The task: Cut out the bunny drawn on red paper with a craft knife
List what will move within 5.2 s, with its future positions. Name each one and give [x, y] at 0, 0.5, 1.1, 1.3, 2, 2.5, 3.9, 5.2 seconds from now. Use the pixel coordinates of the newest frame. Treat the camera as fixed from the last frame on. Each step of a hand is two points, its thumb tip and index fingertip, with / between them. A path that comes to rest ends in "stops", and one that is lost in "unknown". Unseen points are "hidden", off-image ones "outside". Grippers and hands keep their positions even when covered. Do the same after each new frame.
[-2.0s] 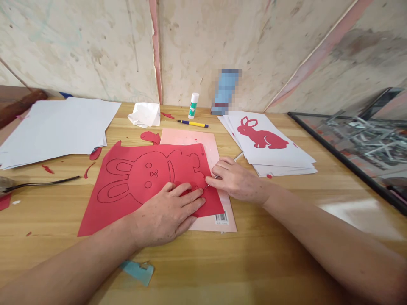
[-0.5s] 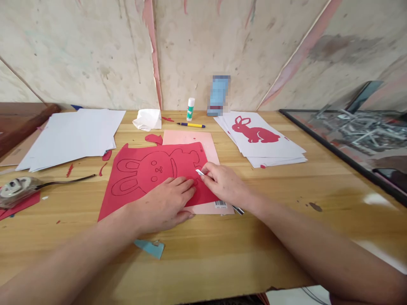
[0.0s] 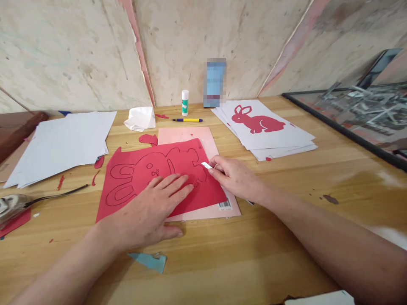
silver craft knife: [225, 181] [225, 182] [225, 181] [226, 182] [223, 185] [220, 185] [218, 187] [223, 178]
left hand: [182, 227]/[194, 187] [140, 222]/[169, 195] [174, 158]/[168, 145] [174, 156]/[167, 147] [196, 195]/[205, 185] [195, 196]/[203, 185] [196, 196]/[204, 184] [191, 188]/[199, 177]
right hand: [210, 169]/[211, 172] [210, 169]/[210, 173] [210, 168]/[208, 169] [212, 169]/[209, 170] [213, 178]/[211, 180] [214, 180]/[211, 181] [215, 184]/[207, 182] [211, 179]/[215, 175]

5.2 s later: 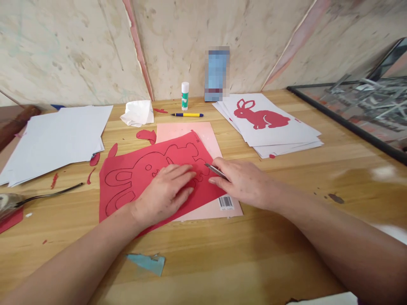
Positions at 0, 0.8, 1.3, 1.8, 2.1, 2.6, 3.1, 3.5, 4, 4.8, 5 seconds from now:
red paper with bunny drawing: [159, 178] [160, 190] [161, 181] [168, 180] [174, 182] [183, 180] stops
silver craft knife: [224, 176] [225, 193] [235, 178] [229, 169] [227, 162] [216, 149] [219, 155] stops
left hand: [191, 187]/[198, 175] [146, 158]/[142, 152] [142, 155]/[136, 157] [141, 164]/[139, 162] [141, 167]/[140, 168] [168, 155]/[170, 154] [191, 158]/[196, 148] stops
right hand: [212, 177]/[215, 173] [231, 192]/[213, 188] [216, 165]/[219, 170] [215, 160]/[218, 167] [217, 154]/[216, 158] [204, 140]/[204, 140] [204, 142]/[205, 148] [203, 144]/[204, 150] stops

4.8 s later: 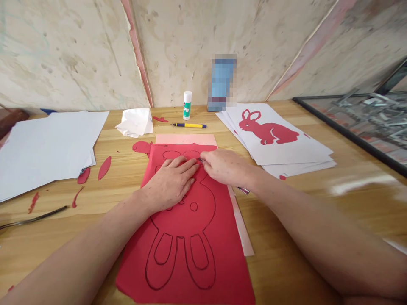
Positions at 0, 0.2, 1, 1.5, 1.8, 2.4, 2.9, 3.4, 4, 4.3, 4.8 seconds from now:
silver craft knife: [224, 175] [223, 176] [225, 175] [226, 178] [226, 178] [225, 177] [225, 177] [227, 179] [230, 155] stops
right hand: [206, 162]/[205, 167] [206, 164]/[204, 167] [209, 165]/[206, 169] [210, 166]/[207, 170] [209, 165]/[207, 169] [207, 163]/[206, 167] [208, 164]/[206, 168] [208, 165]/[207, 168] [217, 158]/[209, 163] stops

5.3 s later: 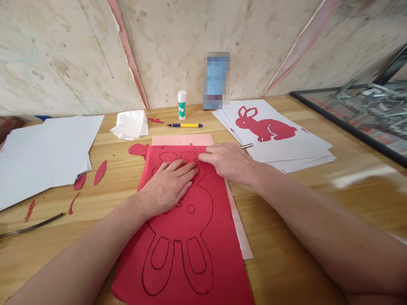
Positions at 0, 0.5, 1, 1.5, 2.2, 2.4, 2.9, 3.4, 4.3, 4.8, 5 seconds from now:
silver craft knife: [225, 153] [223, 154] [224, 153] [223, 150] [222, 150] [223, 149] [223, 150] [224, 151] [228, 156] [229, 161] [230, 161]
right hand: [216, 159]/[207, 165] [214, 159]/[206, 165] [214, 160]/[205, 165] [210, 157]/[204, 162] [212, 157]/[205, 162] [213, 157]/[205, 161] [213, 157]/[206, 162] [215, 158]/[207, 162] [214, 161]/[207, 163] [207, 161]/[205, 164] [207, 162]/[204, 164]

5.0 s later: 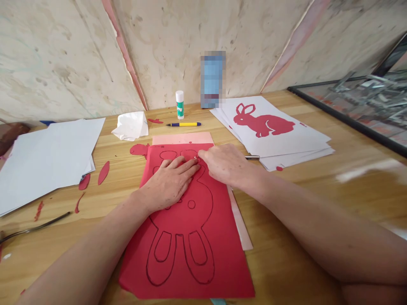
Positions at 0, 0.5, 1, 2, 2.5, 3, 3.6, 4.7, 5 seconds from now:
silver craft knife: [228, 158] [229, 159] [227, 163] [225, 173] [225, 174] [227, 174] [229, 174] [227, 152] [226, 153]
right hand: [206, 159]/[204, 162] [209, 160]/[205, 161] [212, 159]/[213, 162] [207, 161]/[207, 165] [209, 163]/[206, 166] [210, 165]/[208, 168] [212, 164]/[211, 168] [216, 158]/[207, 163] [216, 160]/[206, 164]

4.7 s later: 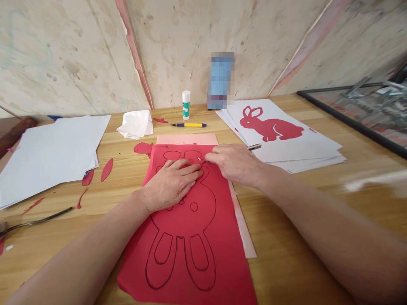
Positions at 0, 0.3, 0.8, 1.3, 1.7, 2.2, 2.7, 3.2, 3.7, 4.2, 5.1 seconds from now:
silver craft knife: [232, 155] [232, 156] [230, 153] [230, 152] [230, 149] [227, 145] [225, 143] [224, 142] [225, 141] [227, 140] [227, 148]
right hand: [221, 160]/[211, 165] [221, 162]/[210, 165] [216, 160]/[209, 166] [217, 160]/[210, 165] [219, 157]/[211, 164] [216, 153]/[213, 161] [213, 153]/[211, 160] [211, 152]/[209, 159] [213, 151]/[210, 159] [218, 151]/[210, 158] [207, 153]/[205, 148]

